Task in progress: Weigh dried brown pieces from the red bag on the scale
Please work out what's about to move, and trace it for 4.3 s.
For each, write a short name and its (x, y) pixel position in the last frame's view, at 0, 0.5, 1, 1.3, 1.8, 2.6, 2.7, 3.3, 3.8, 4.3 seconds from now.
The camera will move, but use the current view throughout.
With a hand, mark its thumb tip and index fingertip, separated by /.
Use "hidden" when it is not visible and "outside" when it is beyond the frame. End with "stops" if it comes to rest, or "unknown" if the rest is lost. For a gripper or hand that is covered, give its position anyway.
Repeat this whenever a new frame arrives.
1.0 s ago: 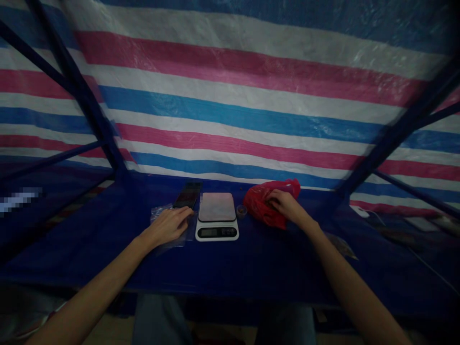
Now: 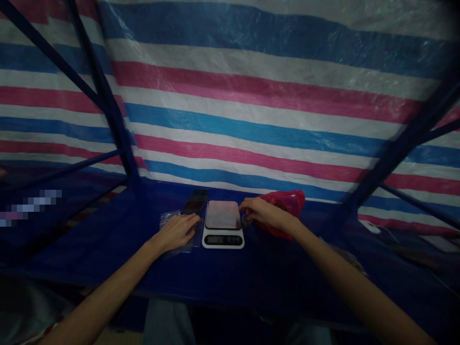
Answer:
right hand: (248, 216)/(238, 214) (268, 200)/(264, 197) (260, 203)/(256, 201) (284, 215)/(277, 209) (276, 219)/(267, 215) (280, 210)/(274, 210) (282, 207)/(276, 209) (249, 215)/(244, 219) (257, 205)/(250, 203) (261, 207)/(252, 199)

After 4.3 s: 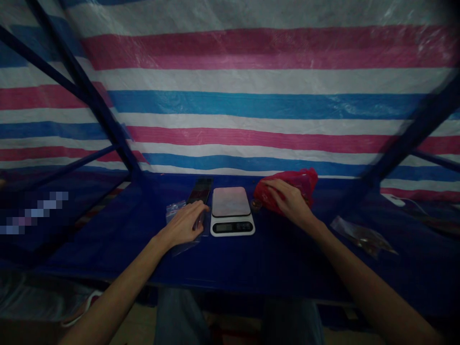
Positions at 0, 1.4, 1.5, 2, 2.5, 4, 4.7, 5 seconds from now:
small metal cup: (256, 205) (256, 205) (256, 205) (256, 205) (256, 205) hidden (255, 202) (238, 197)
right hand: (271, 190)/(261, 183) (285, 197)/(280, 197) (287, 194)/(283, 195) (259, 200)/(257, 201) (259, 193)/(255, 194) (260, 226)/(256, 236) (254, 208)/(247, 190) (238, 202)/(232, 182)

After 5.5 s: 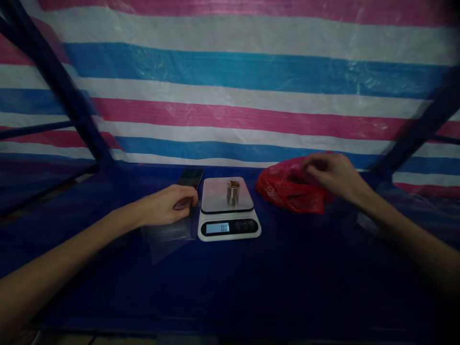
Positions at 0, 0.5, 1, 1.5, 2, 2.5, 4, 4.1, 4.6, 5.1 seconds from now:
right hand: (305, 166)/(301, 171) (294, 188)/(285, 185) (301, 185)/(291, 188) (295, 189)/(286, 188) (299, 176)/(294, 176) (284, 170)/(283, 168) (262, 202)/(255, 206) (263, 202)/(255, 207) (241, 177)/(234, 177) (237, 174)/(234, 173)

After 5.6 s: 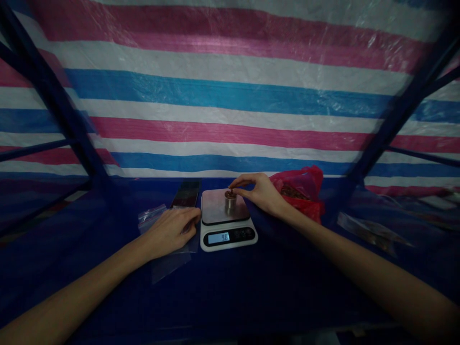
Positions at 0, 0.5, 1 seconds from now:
right hand: (235, 190)/(230, 189) (295, 175)/(286, 179) (283, 198)/(276, 196)

